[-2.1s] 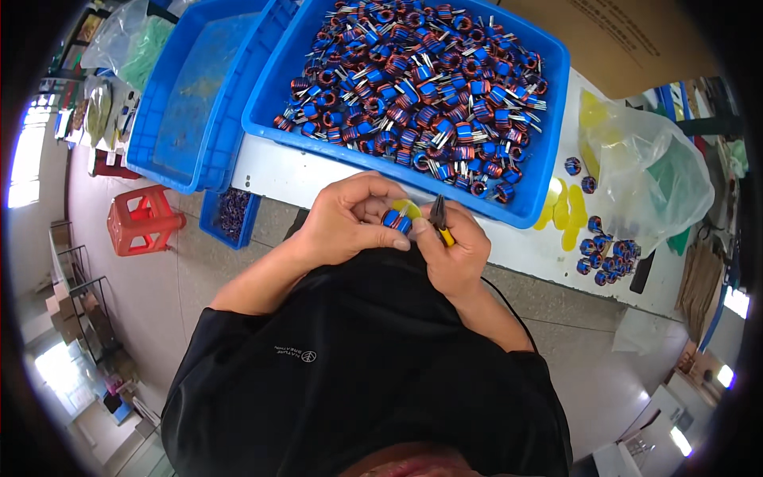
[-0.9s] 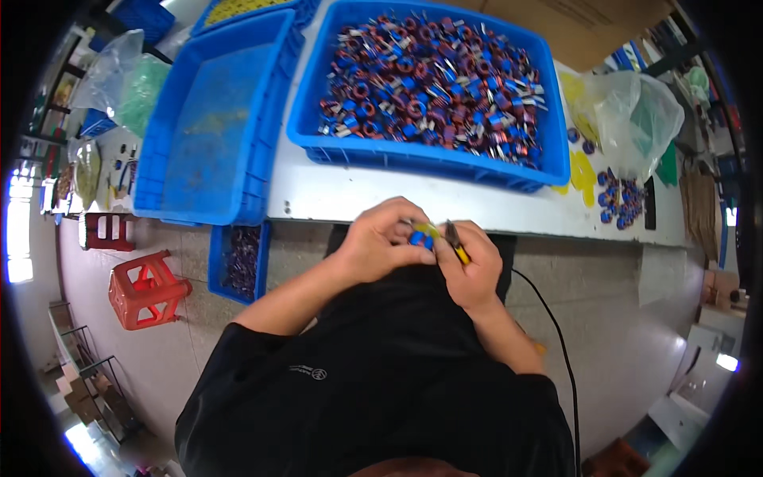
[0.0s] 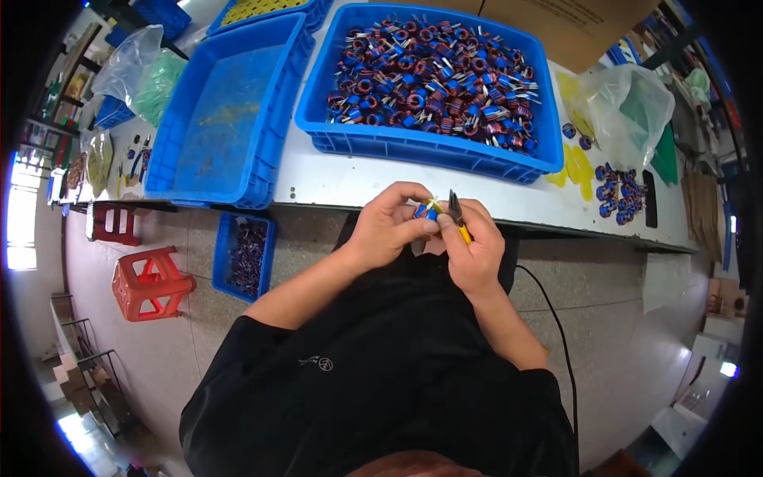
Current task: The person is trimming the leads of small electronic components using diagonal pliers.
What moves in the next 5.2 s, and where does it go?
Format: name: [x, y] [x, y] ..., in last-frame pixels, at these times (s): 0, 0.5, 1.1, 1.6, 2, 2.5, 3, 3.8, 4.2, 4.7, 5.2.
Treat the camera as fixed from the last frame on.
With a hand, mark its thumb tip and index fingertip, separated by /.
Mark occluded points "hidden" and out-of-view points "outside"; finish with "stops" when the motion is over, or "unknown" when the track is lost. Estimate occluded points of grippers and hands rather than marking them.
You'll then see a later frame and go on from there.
yellow-handled pliers: [458, 216] [453, 214] [457, 218] [458, 217] [467, 208] [456, 218] [456, 225] [469, 228] [472, 260] [466, 266] [457, 256]
blue toroidal inductor with yellow base: [427, 212] [414, 203] [420, 205] [420, 204] [423, 202] [418, 201] [416, 212] [441, 213] [442, 238] [445, 241] [453, 230]
left hand: [432, 231]/[430, 200] [423, 212]/[424, 193] [423, 218]/[431, 197] [419, 214]/[431, 195] [425, 218]/[428, 196] [422, 211]/[428, 191] [417, 221]/[424, 207] [437, 227]/[436, 192] [439, 260]/[440, 217] [448, 264]/[453, 224] [449, 247]/[455, 212]
right hand: [441, 223]/[442, 210] [456, 229]/[455, 211] [459, 233]/[459, 225] [468, 230]/[469, 223] [462, 221]/[460, 205] [456, 230]/[455, 216] [461, 238]/[459, 231] [443, 236]/[460, 209] [445, 255]/[459, 233] [452, 253]/[462, 237] [456, 244]/[467, 230]

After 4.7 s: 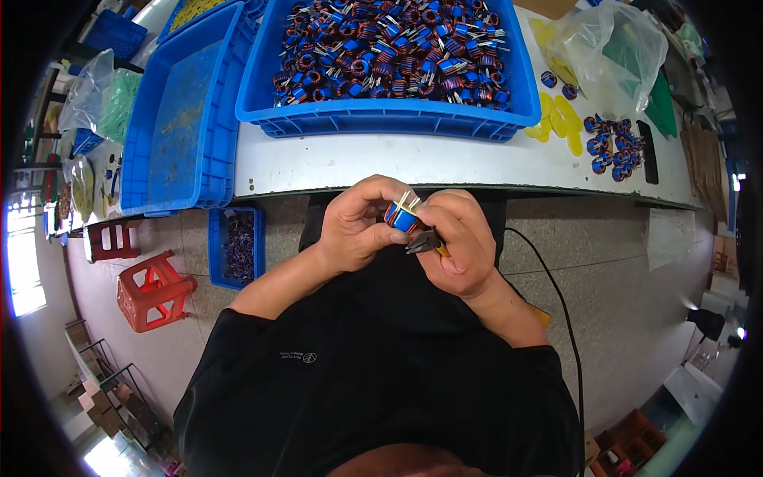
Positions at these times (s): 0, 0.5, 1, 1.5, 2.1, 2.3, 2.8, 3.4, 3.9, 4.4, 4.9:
yellow-handled pliers: [428, 242] [418, 231] [440, 197] [441, 196] [436, 201] [434, 200] [438, 196] [437, 209] [438, 244] [428, 244] [421, 240]
blue toroidal inductor with yellow base: [402, 216] [411, 202] [401, 188] [400, 190] [407, 197] [404, 199] [400, 192] [406, 203] [410, 233] [401, 233] [397, 229]
left hand: [410, 241]/[408, 196] [408, 222]/[412, 181] [400, 192]/[413, 174] [400, 200]/[412, 175] [403, 210]/[415, 179] [401, 211]/[415, 181] [397, 197]/[414, 173] [400, 207]/[422, 194] [396, 230]/[416, 221] [394, 228]/[413, 222] [391, 220]/[404, 218]
right hand: [414, 229]/[417, 210] [419, 217]/[424, 201] [438, 207]/[443, 189] [442, 206]/[444, 188] [446, 209]/[445, 191] [449, 209]/[445, 190] [440, 207]/[442, 190] [451, 218]/[450, 207] [448, 252]/[448, 243] [445, 252]/[448, 241] [434, 250]/[441, 248]

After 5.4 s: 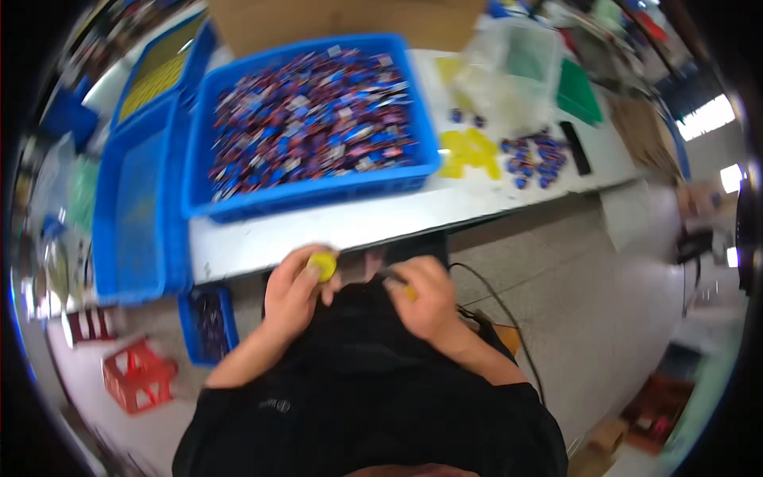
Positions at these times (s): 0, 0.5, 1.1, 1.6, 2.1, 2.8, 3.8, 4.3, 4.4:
yellow-handled pliers: [397, 279] [337, 234] [334, 228] [351, 207] [351, 211] [357, 208] [335, 217] [347, 211] [364, 197]
blue toroidal inductor with yellow base: [321, 266] [309, 249] [206, 253] [149, 252] [167, 255] hidden hidden hidden hidden
blue toroidal inductor: hidden hidden hidden hidden hidden hidden [248, 135] [253, 134] [275, 161]
left hand: [315, 269]/[325, 244] [304, 259]/[301, 227] [209, 266]/[202, 241] [145, 254]/[144, 237] [161, 254]/[165, 243] [175, 276]/[175, 277] [250, 142]/[244, 133] [256, 152]/[248, 145] [276, 174]/[268, 163]
right hand: [393, 284]/[395, 267] [326, 249]/[323, 232] [324, 237]/[318, 222] [345, 217]/[341, 206] [343, 222]/[340, 209] [348, 218]/[346, 206] [330, 225]/[328, 211] [334, 221]/[333, 205] [348, 210]/[346, 193]

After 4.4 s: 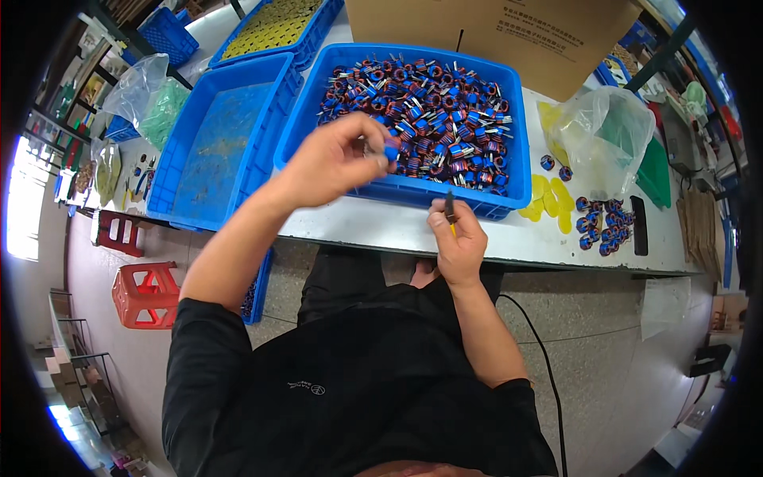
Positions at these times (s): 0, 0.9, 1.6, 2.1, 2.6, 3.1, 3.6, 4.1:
yellow-handled pliers: [451, 212] [452, 253] [458, 251] [439, 256] [438, 262] [440, 269] [439, 274] [437, 279]
blue toroidal inductor: [389, 153] [426, 242] [417, 240] [411, 226] [413, 241] [417, 259] [412, 255] [410, 263]
left hand: [386, 164]/[382, 152] [421, 244]/[429, 233] [413, 231]/[421, 223] [415, 242]/[419, 213] [417, 259]/[426, 232] [417, 265]/[432, 243] [420, 271]/[429, 248] [417, 270]/[424, 243]
right hand: [432, 219]/[435, 203] [423, 258]/[436, 243] [440, 253]/[445, 239] [431, 263]/[436, 247] [432, 271]/[435, 257] [436, 281]/[440, 269] stops

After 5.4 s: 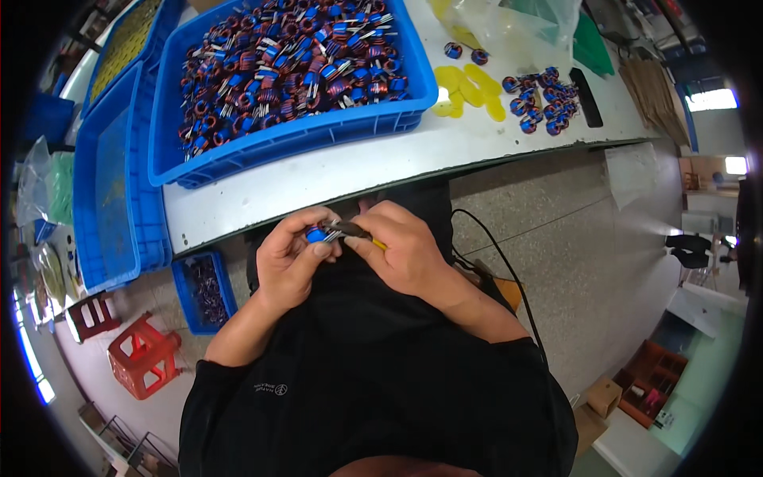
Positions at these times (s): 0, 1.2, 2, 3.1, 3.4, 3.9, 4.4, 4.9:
yellow-handled pliers: [355, 231] [473, 120] [365, 189] [375, 197] [382, 184] [379, 192] [381, 194] [379, 211]
blue toroidal inductor: [317, 234] [341, 202] [341, 207] [341, 205] [344, 205] [348, 210] [350, 214] [347, 224]
yellow base disc: hidden hidden [345, 182] [345, 191] [352, 191] [356, 201] [362, 204] [364, 218]
left hand: [330, 245]/[330, 211] [332, 196]/[339, 184] [328, 198]/[334, 189] [333, 198]/[340, 194] [338, 198]/[346, 195] [340, 208]/[348, 204] [344, 213]/[350, 209] [350, 222]/[351, 219]
right hand: [357, 237]/[357, 222] [466, 126]/[473, 115] [364, 193]/[362, 177] [358, 209]/[355, 190] [362, 213]/[356, 188] [362, 223]/[359, 193] [371, 230]/[363, 193] [371, 238]/[363, 206]

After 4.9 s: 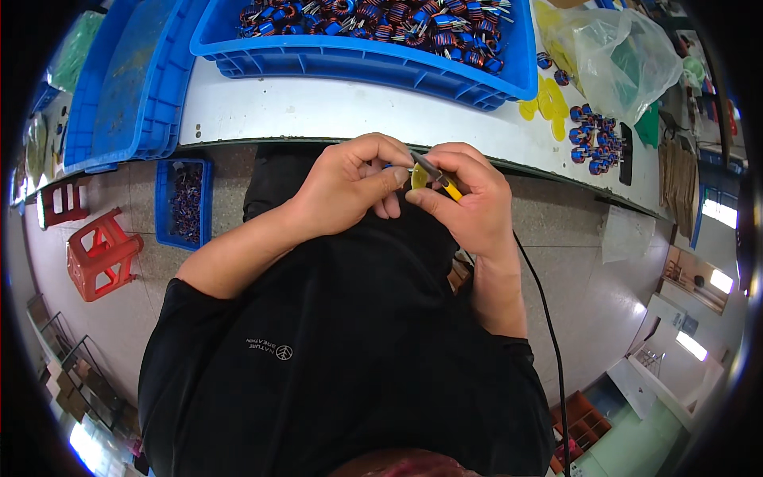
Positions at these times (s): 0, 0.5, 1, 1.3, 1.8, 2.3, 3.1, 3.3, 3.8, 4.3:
yellow-handled pliers: [436, 175] [440, 172] [459, 167] [462, 169] [472, 177] [474, 184] [482, 188] [484, 188] [480, 192] [486, 199]
blue toroidal inductor: [401, 176] [401, 181] [406, 182] [410, 190] [415, 195] [415, 202] [418, 200] [419, 201] [418, 205] [420, 209]
yellow base disc: [418, 176] [418, 179] [432, 179] [430, 184] [437, 190] [438, 197] [444, 197] [445, 199] [443, 199] [448, 204]
left hand: [404, 175]/[407, 172] [401, 180]/[409, 170] [409, 194]/[416, 166] [409, 204]/[415, 175] [414, 206]/[421, 179] [416, 214]/[424, 190] [421, 210]/[426, 186] [420, 212]/[429, 191] [421, 215]/[429, 196] [420, 222]/[430, 196]
right hand: [416, 199]/[424, 165] [417, 201]/[423, 164] [425, 204]/[433, 167] [425, 207]/[432, 169] [430, 214]/[439, 177] [433, 222]/[441, 183] [436, 221]/[446, 182] [438, 223]/[447, 183] stops

